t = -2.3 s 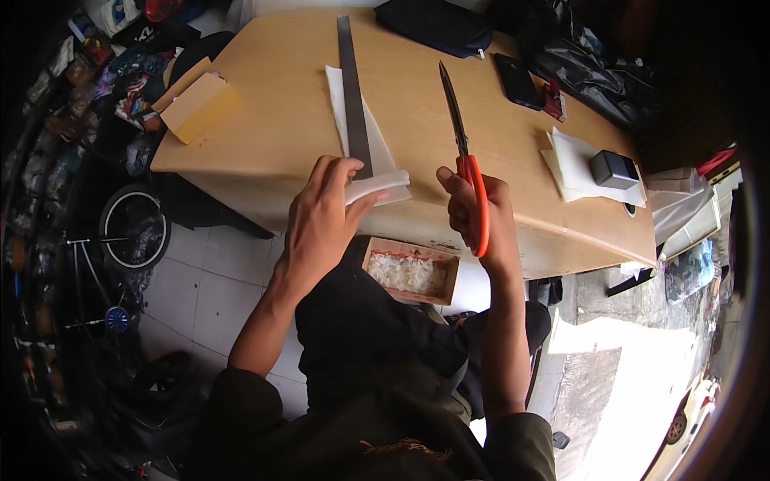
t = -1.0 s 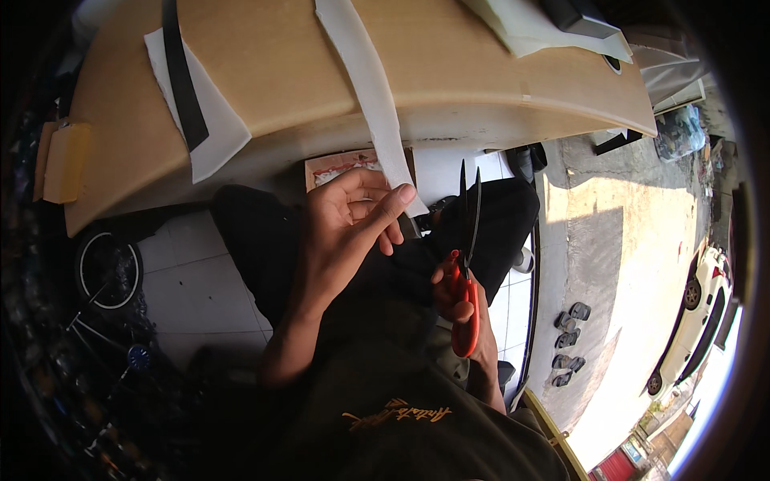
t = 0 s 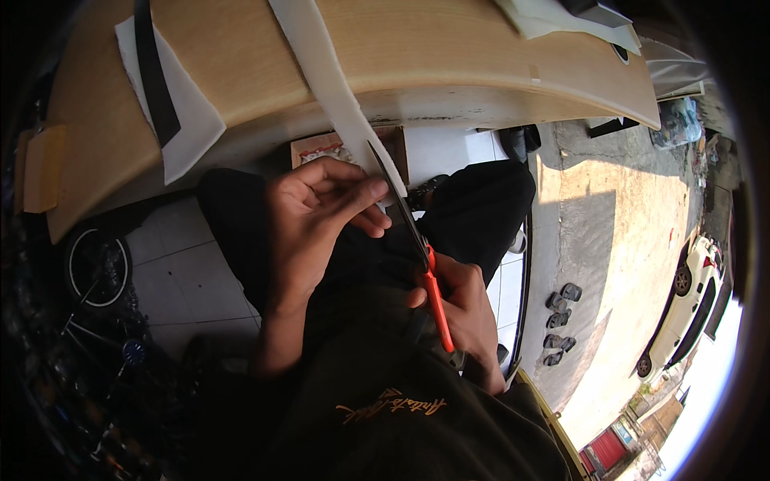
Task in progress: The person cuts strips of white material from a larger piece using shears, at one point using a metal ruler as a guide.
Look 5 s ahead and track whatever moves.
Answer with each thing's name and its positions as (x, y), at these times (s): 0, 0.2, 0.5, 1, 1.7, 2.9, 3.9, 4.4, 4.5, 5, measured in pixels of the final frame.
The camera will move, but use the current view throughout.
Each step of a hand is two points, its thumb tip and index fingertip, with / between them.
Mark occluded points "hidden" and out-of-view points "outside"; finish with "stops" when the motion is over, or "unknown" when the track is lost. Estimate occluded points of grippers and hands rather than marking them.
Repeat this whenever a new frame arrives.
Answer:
orange-handled shears: (425, 250) (423, 247) (418, 247) (410, 242) (405, 230) (407, 225) (401, 221) (398, 218) stops
long white strip: (333, 91) (331, 91) (325, 98) (326, 99) (320, 105) (350, 102) (353, 118) (343, 123) (356, 137) (357, 142)
left hand: (382, 185)/(374, 182) (385, 196)/(380, 194) (366, 181)/(364, 175) (362, 181)/(363, 175) (359, 166)/(366, 164) (359, 152)/(360, 150) (355, 156)/(362, 151) (348, 148)/(354, 148) (359, 159)/(364, 159) (349, 145)/(358, 150)
right hand: (398, 294)/(419, 282) (400, 293)/(420, 278) (394, 296)/(421, 284) (383, 289)/(411, 279) (376, 274)/(408, 266) (380, 260)/(407, 263) (372, 275)/(397, 253) (376, 282)/(402, 260) (376, 269)/(391, 245) (377, 271)/(394, 248)

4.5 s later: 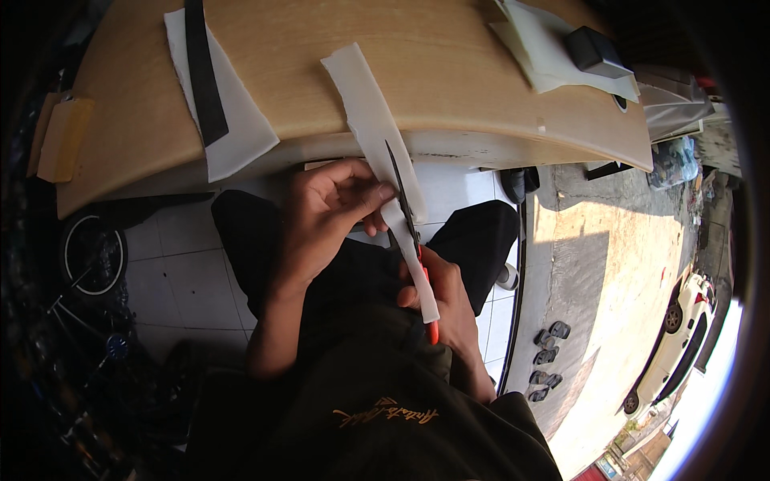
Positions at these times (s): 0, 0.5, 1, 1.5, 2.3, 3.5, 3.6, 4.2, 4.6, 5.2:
orange-handled shears: (415, 240) (414, 241) (413, 244) (415, 240) (424, 262) (418, 243) (418, 242) (418, 243) (421, 241) (424, 239)
long white strip: (386, 168) (387, 173) (388, 188) (396, 201) (404, 209) (397, 224) (392, 226) (396, 228) (397, 229) (440, 159)
left hand: (388, 188)/(390, 188) (381, 174)/(387, 180) (381, 169)/(376, 166) (387, 169)/(386, 167) (394, 176)/(392, 168) (402, 207)/(402, 188) (396, 192)/(397, 168) (396, 164)/(394, 167) (402, 171)/(399, 156) (404, 184)/(444, 176)
right hand: (390, 287)/(402, 268) (392, 289)/(404, 272) (389, 284)/(396, 280) (390, 289)/(403, 273) (397, 307)/(404, 260) (384, 290)/(409, 275) (384, 286)/(413, 275) (382, 293)/(413, 278) (387, 279)/(410, 279) (402, 287)/(410, 282)

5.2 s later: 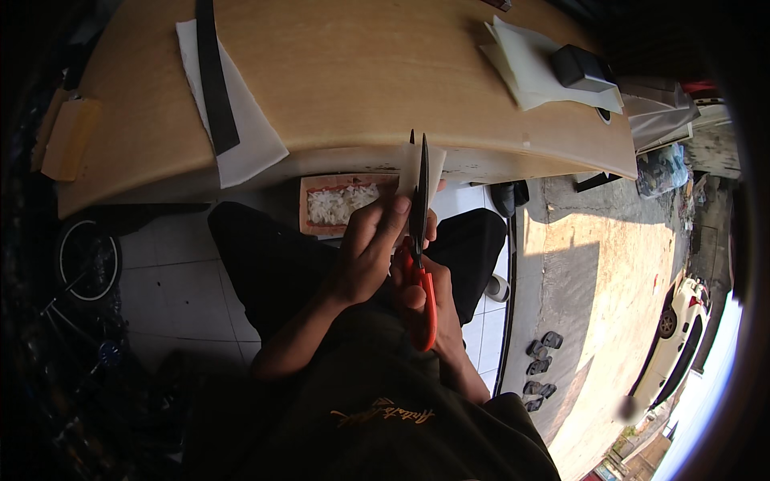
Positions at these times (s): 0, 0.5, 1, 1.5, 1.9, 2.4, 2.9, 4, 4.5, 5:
orange-handled shears: (417, 247) (418, 245) (457, 247) (418, 274) (398, 239) (387, 233) (383, 228) stops
long white strip: (432, 172) (431, 182) (398, 223) (204, 284) (276, 276) (334, 227) (330, 236) (306, 231) stops
long white strip: (407, 174) (405, 188) (376, 210) (229, 257) hidden hidden hidden (235, 219) (122, 115) (119, 91)
left hand: (400, 194)/(436, 188) (395, 213)/(417, 208) (378, 229)/(390, 231) (212, 290)/(221, 290) (310, 218)/(315, 222) (347, 193)/(346, 194) (356, 202)/(357, 204) (234, 221)/(207, 188) (146, 101)/(143, 98) (188, 12)/(190, 12)
right hand: (398, 289)/(404, 288) (404, 279)/(404, 289) (451, 288)/(421, 272) (400, 298)/(413, 297) (389, 251)/(406, 259) (381, 246)/(400, 256) (375, 233)/(385, 242) (381, 232)/(396, 245) stops

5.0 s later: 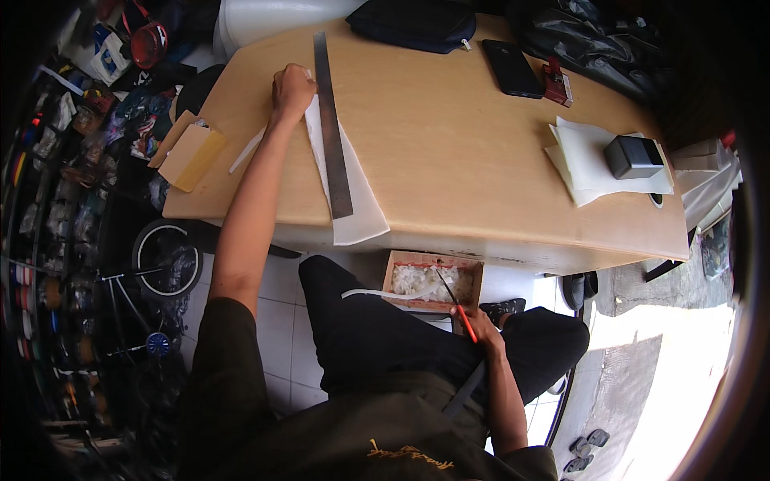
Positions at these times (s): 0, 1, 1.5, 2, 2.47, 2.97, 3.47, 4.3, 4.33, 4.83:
metal ruler: (330, 123) (322, 123) (312, 123) (313, 125) (312, 123) (307, 144) stops
wide tapered white sheet: (355, 180) (345, 181) (334, 170) (333, 163) (332, 165) (338, 186) stops
long white strip: (385, 295) (385, 295) (385, 295) (385, 295) (385, 295) (385, 295) (376, 295) (402, 304) stops
long white strip: (256, 141) (270, 126) stops
left hand: (308, 82)/(309, 82) (332, 86)/(313, 90) (324, 85)/(309, 90) (323, 82)/(315, 89) (321, 75)/(309, 86) (279, 62)/(277, 71) (438, 286)/(427, 273) (435, 285)/(435, 285) stops

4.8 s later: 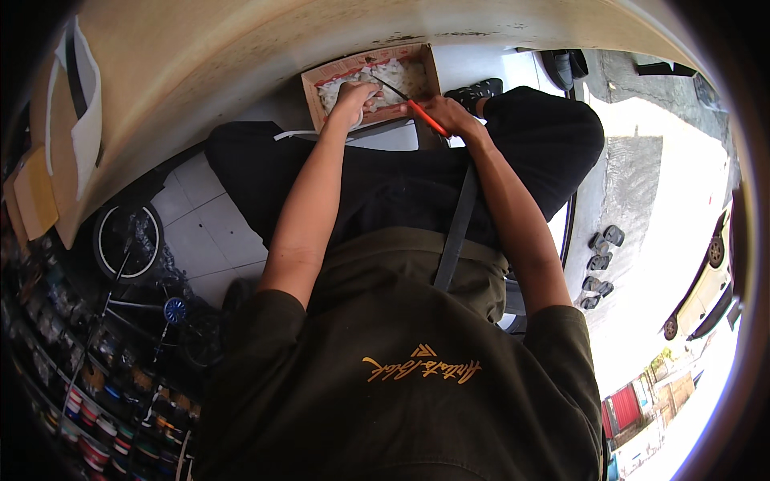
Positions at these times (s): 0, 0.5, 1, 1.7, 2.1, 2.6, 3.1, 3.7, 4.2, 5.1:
right hand: (407, 110)/(412, 116) (412, 116)/(432, 118) (404, 111)/(420, 120) (407, 114)/(412, 118) (414, 118)/(415, 115) (407, 111)/(420, 119) (420, 121)/(420, 112) (408, 116)/(412, 115) (432, 120)/(415, 111) (407, 109)/(418, 118)

